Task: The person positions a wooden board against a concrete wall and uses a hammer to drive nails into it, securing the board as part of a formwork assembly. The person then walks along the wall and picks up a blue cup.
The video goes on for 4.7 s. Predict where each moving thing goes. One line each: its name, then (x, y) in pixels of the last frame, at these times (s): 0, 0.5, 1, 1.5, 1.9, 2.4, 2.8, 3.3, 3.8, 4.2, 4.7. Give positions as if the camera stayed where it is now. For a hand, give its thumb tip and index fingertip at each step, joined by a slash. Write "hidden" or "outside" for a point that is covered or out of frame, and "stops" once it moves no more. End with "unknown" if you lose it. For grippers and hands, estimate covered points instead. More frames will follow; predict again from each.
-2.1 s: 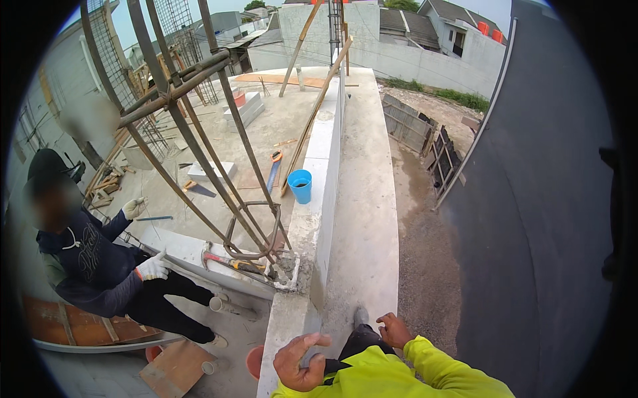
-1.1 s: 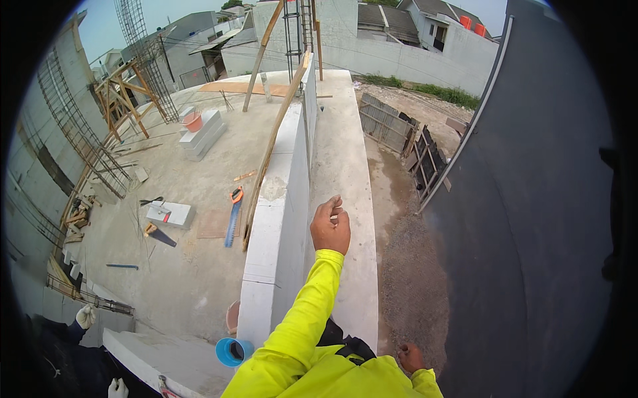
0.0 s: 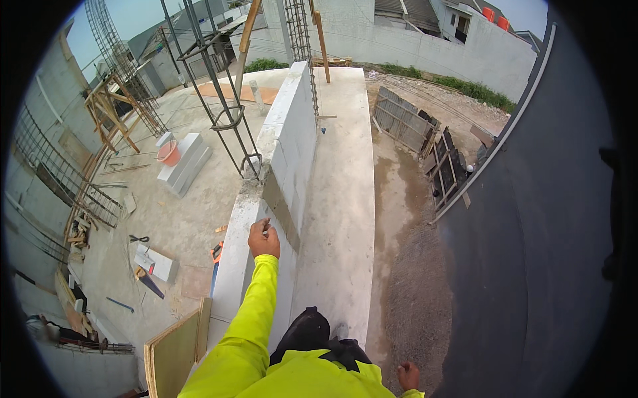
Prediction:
left hand: (269, 228)/(269, 218) (280, 121)/(277, 115) (291, 93)/(283, 87) (278, 104)/(268, 104) (286, 99)/(277, 100) (319, 90)/(315, 93) (329, 84)/(327, 87) (341, 71)/(340, 75) (334, 61)/(334, 64) (331, 56)/(332, 59) (289, 44)/(287, 47)
right hand: (400, 367)/(403, 365) (394, 293)/(395, 294) (394, 222)/(396, 224) (391, 119)/(393, 120) (365, 80)/(366, 81) (366, 72)/(367, 73) (354, 49)/(354, 49) (351, 45)/(351, 45) (343, 44)/(342, 45) (317, 37)/(317, 38) (305, 46)/(305, 48)

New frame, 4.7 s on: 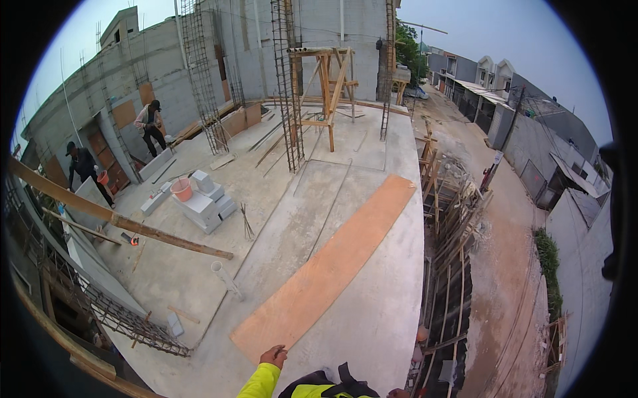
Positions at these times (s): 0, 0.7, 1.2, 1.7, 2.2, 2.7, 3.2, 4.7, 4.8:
left hand: (284, 355)/(284, 348) (433, 158)/(429, 130) (343, 203)/(343, 193) (245, 289)/(244, 292) (272, 249)/(269, 254) (258, 202)/(256, 206) (232, 187)/(231, 190) (205, 167)/(204, 171) (202, 168)/(202, 172)
right hand: (386, 396)/(388, 394) (401, 291)/(402, 291) (375, 260)/(376, 261) (356, 229)/(357, 230) (323, 196)/(324, 197) (303, 163)/(303, 164) (282, 149)/(283, 150) (222, 140)/(222, 141) (220, 140)/(221, 141)

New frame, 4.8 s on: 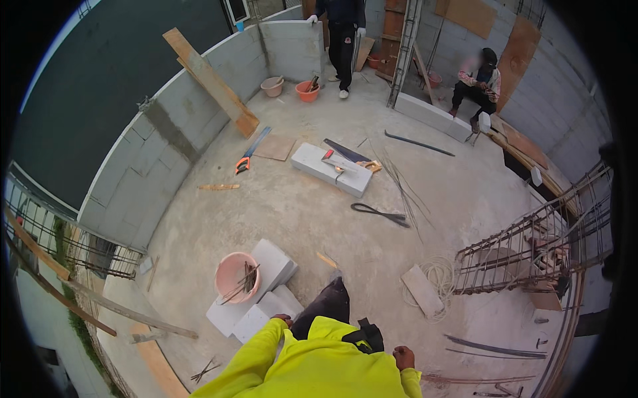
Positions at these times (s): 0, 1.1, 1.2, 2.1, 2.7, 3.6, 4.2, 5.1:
blue plastic cup: (239, 26) (239, 26) (239, 26) (239, 26) (239, 26) (240, 30) outside outside
left hand: (291, 320)/(290, 316) (262, 216)/(260, 218) (257, 203)/(254, 206) (215, 112)/(211, 112) (240, 42)/(231, 39) (245, 33)/(238, 33) (255, 2)/outside outside
right hand: (395, 350)/(396, 348) (366, 161)/(366, 161) (357, 141)/(356, 141) (301, 104)/(302, 106) (306, 54)/(307, 55) (287, 66)/(289, 68) (291, 64)/(293, 66) (292, 75)/(293, 76)

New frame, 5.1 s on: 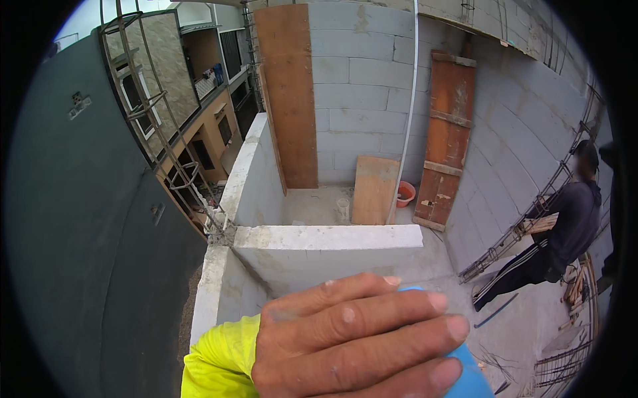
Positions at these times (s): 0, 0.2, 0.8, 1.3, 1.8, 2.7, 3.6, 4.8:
blue plastic cup: (454, 356) (450, 355) (438, 324) (424, 334) (290, 233) (279, 231) stops
left hand: (439, 396)/(463, 393) (434, 393)/(462, 394) outside (409, 343)/(409, 270) (305, 246)/(283, 227) (267, 248)/(240, 240) (396, 321)/(393, 316) (485, 293)/(482, 293)
right hand: (413, 381)/(414, 380) (412, 378)/(414, 377) (411, 378)/(413, 377) (413, 384)/(415, 383) outside outside outside (520, 351)/(518, 353)

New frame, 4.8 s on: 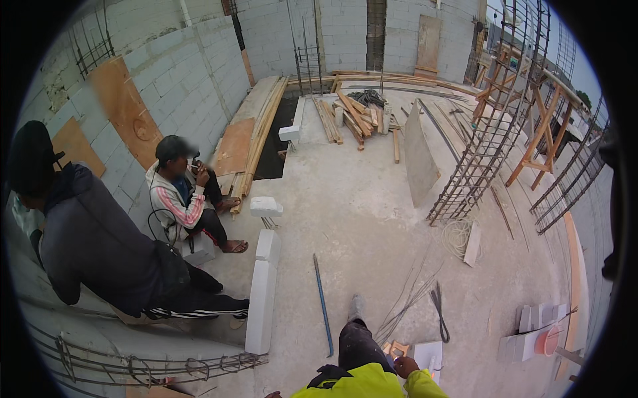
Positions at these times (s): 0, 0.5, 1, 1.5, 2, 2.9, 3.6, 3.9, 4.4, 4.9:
left hand: (280, 393)/(280, 390) (297, 314)/(296, 311) (313, 219)/(314, 217) (303, 224)/(303, 225) (315, 167)/(314, 167) (275, 120)/(275, 121) (362, 90)/(368, 92) (357, 42)/(366, 44) (349, 35)/(355, 31) (304, 127)/(301, 133)
right hand: (394, 366)/(395, 363) (414, 239)/(413, 238) (419, 220)/(418, 220) (388, 164)/(386, 165) (364, 114)/(363, 115) (347, 109)/(347, 110) (350, 151)/(352, 153) (345, 143)/(346, 147) (351, 152)/(352, 155) (372, 145)/(372, 146)

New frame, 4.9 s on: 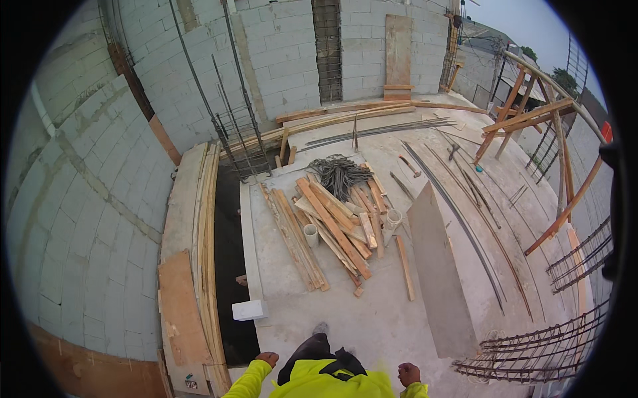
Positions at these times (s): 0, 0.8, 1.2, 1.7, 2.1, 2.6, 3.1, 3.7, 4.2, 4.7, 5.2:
left hand: (278, 356)/(277, 359) (264, 354)/(260, 357) (262, 339)/(263, 346) (244, 335)/(246, 335) (235, 310)/(239, 313) (254, 281)/(257, 282) (247, 284)/(249, 284) (263, 282)/(266, 283) (270, 288)/(272, 289) (274, 273)/(276, 274) (307, 221)/(308, 220)
right hand: (400, 369)/(399, 368) (357, 308)/(356, 307) (349, 272)/(350, 273) (285, 221)/(282, 221) (292, 216)/(292, 219) (240, 183)/(240, 185) (240, 193)/(240, 195) (218, 204)/(218, 206) (217, 211)/(217, 213) (204, 222)/(204, 225) (213, 257)/(214, 260)

